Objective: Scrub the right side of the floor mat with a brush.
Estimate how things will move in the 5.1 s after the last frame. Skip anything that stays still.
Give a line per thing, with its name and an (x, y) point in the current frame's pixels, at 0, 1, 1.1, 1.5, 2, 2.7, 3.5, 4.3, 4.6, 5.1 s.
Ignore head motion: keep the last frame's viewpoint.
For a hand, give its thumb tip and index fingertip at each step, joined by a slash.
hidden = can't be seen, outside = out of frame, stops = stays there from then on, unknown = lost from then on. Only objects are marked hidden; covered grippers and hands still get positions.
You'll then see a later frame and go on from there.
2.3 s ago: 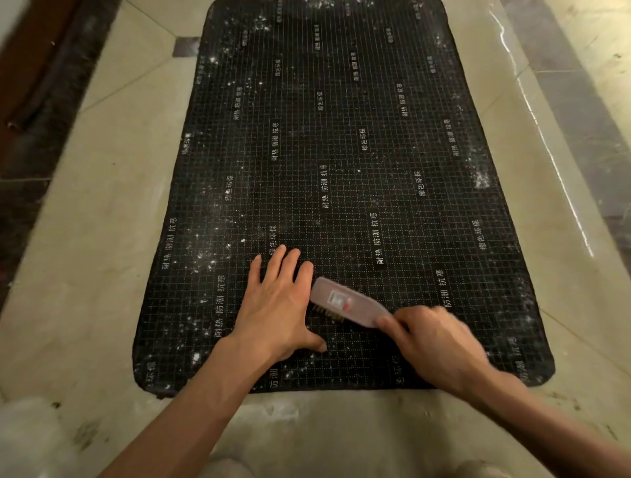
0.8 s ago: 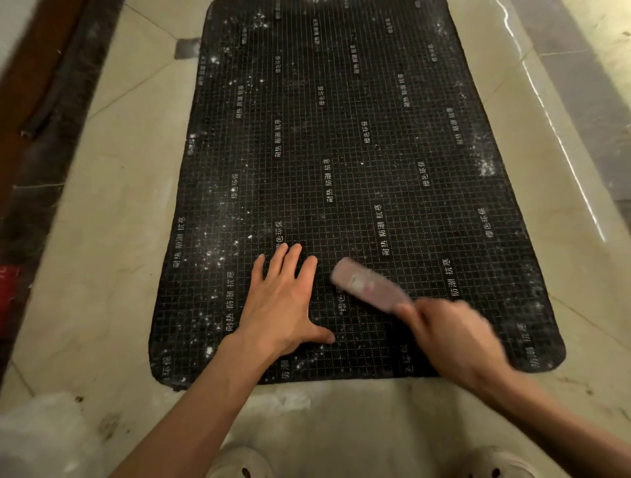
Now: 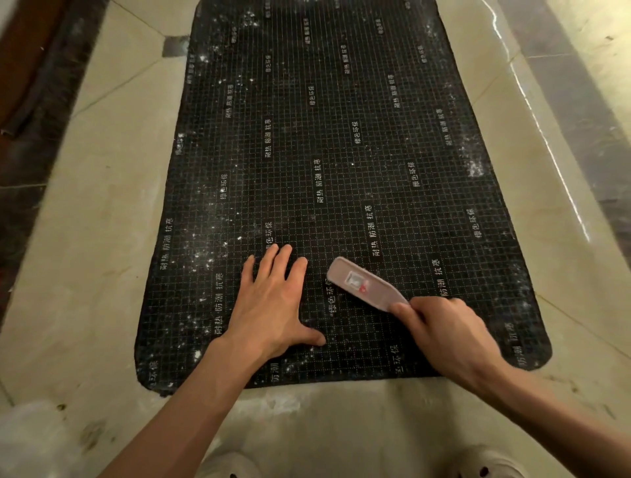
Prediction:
pink scrub brush: (370, 287) (387, 270) (347, 300) (366, 283) (345, 301) (361, 290) (356, 284) (311, 351) (297, 349) (322, 354)
left hand: (331, 339)/(302, 247) (331, 339)/(304, 249) (331, 338)/(302, 248) (331, 339)/(303, 248) (331, 338)/(299, 247) (330, 337)/(299, 246) (297, 357)/(279, 265) (267, 366)/(263, 267) (254, 372)/(255, 270) (252, 375)/(250, 274)
right hand: (393, 299)/(417, 333) (408, 286)/(422, 323) (371, 313)/(392, 345) (387, 301)/(402, 331) (372, 310)/(391, 336) (385, 302)/(404, 335) (378, 298)/(399, 327) (335, 355)/(365, 369) (318, 359)/(344, 375) (345, 358)/(373, 377)

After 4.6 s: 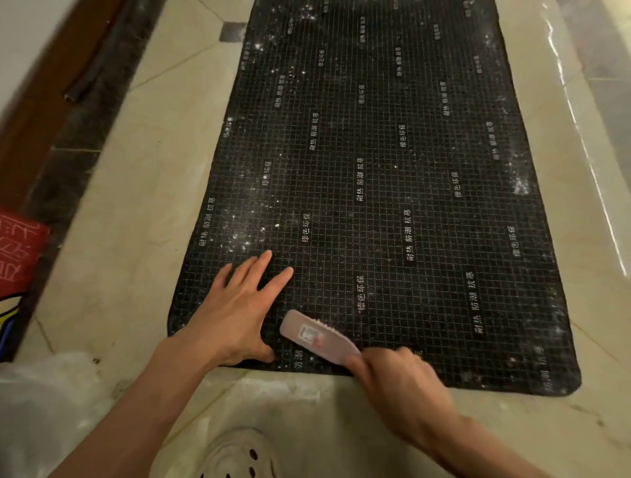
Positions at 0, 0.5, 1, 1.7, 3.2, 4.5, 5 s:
pink scrub brush: (324, 340) (348, 348) (361, 358) (333, 358) (309, 341) (314, 328) (448, 318)
left hand: (278, 356)/(291, 258) (277, 358)/(286, 261) (268, 361)/(273, 263) (263, 364)/(265, 264) (264, 364)/(265, 263) (265, 359)/(247, 259) (372, 338)/(358, 259)
right hand: (346, 353)/(367, 373) (373, 355)/(396, 378) (384, 368)/(410, 398) (359, 367)/(384, 390) (331, 347)/(355, 372) (335, 338)/(359, 362) (472, 346)/(476, 374)

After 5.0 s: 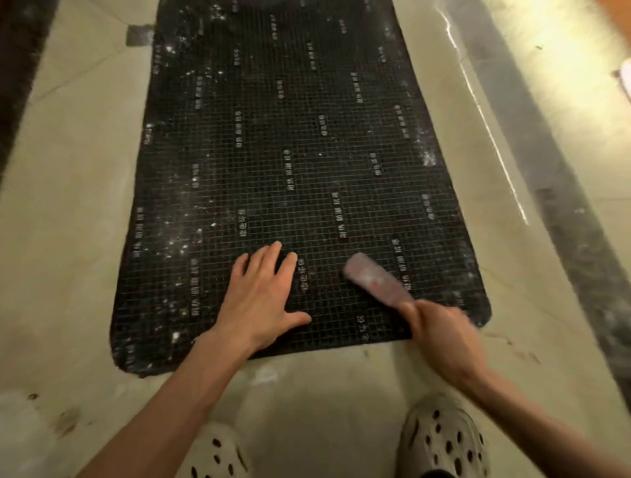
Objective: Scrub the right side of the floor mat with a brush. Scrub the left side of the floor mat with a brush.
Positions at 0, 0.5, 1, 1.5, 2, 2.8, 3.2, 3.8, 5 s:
pink scrub brush: (381, 282) (488, 262) (471, 230) (459, 212) (417, 224) (450, 223) (380, 240) (244, 319) (198, 305)
left hand: (316, 312)/(294, 243) (340, 314)/(326, 237) (351, 311)/(337, 233) (351, 312)/(337, 232) (351, 312)/(337, 233) (348, 314)/(336, 236) (302, 314)/(285, 246) (193, 303)/(181, 277) (142, 340)/(115, 318)
right hand: (401, 301)/(409, 325) (503, 284)/(491, 296) (479, 251)/(469, 282) (467, 231)/(456, 259) (426, 248)/(417, 270) (459, 241)/(452, 270) (393, 258)/(393, 285) (278, 335)/(285, 347) (218, 303)/(246, 316)

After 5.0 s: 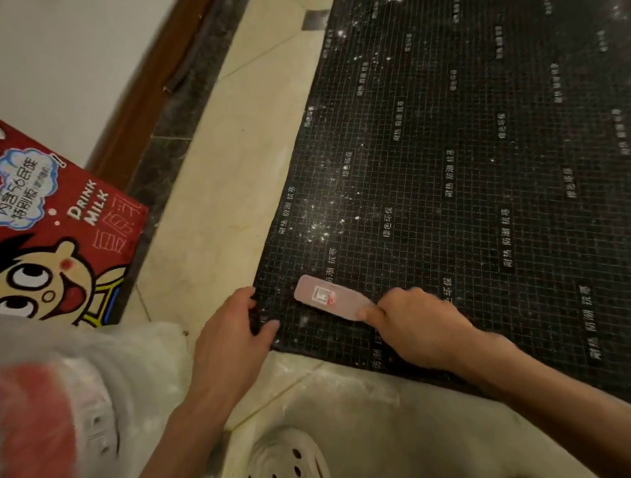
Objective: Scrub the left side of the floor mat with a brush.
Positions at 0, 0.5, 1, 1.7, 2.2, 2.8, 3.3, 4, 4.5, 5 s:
pink scrub brush: (336, 300) (323, 337) (286, 323) (304, 335) (277, 337) (283, 335) (302, 246) (305, 221) (336, 184) (360, 177)
left hand: (277, 316)/(258, 288) (292, 345)/(252, 307) (292, 350)/(248, 307) (295, 339)/(236, 286) (297, 356)/(240, 286) (297, 354)/(236, 284) (304, 329)/(234, 274) (300, 321)/(257, 267) (324, 305)/(274, 245) (324, 312)/(285, 238)
right hand: (358, 304)/(381, 326) (375, 354)/(353, 352) (341, 337)/(326, 331) (356, 348)/(337, 342) (317, 348)/(307, 345) (336, 343)/(319, 340) (343, 267)/(343, 265) (355, 240)/(351, 243) (372, 200)/(382, 208) (385, 193)/(406, 209)

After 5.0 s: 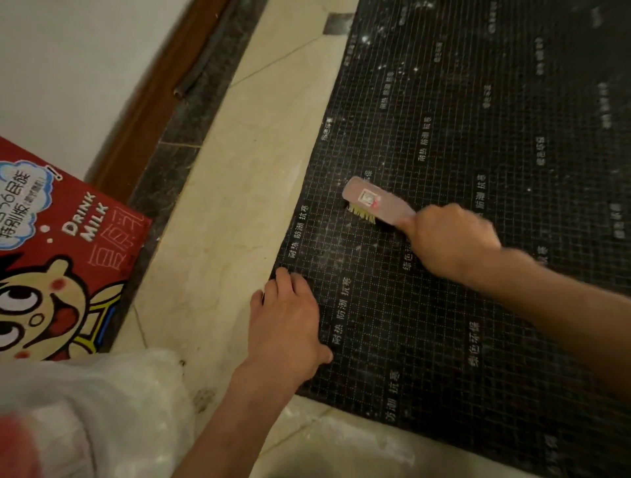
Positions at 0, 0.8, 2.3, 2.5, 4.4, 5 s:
pink scrub brush: (381, 203) (339, 274) (333, 230) (333, 239) (489, 410) (582, 450)
left hand: (333, 350)/(295, 265) (334, 352)/(300, 273) (334, 351)/(302, 278) (335, 352)/(300, 273) (421, 373)/(405, 309) (422, 381)/(402, 313)
right hand: (407, 223)/(430, 242) (362, 278)/(388, 292) (358, 266)/(366, 275) (375, 272)/(381, 282) (380, 355)/(400, 390) outside

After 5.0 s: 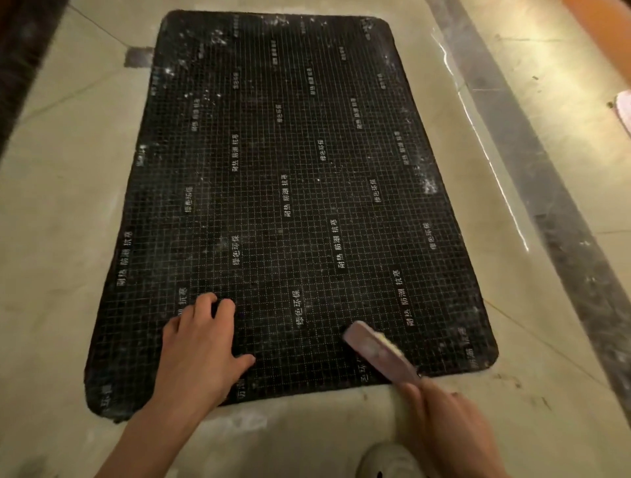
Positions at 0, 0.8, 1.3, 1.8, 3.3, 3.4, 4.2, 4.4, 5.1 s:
pink scrub brush: (383, 355) (459, 328) (465, 345) (460, 374) (302, 345) (357, 328) (411, 331) (455, 330) (314, 314)
left hand: (261, 352)/(236, 301) (263, 355)/(237, 304) (260, 357)/(235, 306) (259, 357)/(233, 305) (190, 378)/(174, 325) (191, 378)/(175, 325) (189, 382)/(174, 328) (184, 387)/(171, 332) (195, 368)/(165, 320)
right hand: (402, 375)/(405, 382) (478, 361)/(476, 386) (483, 372)/(482, 383) (493, 392)/(502, 420) (321, 353)/(343, 367) (372, 343)/(395, 368) (427, 358)/(430, 389) (468, 356)/(473, 389) (332, 335)/(356, 362)

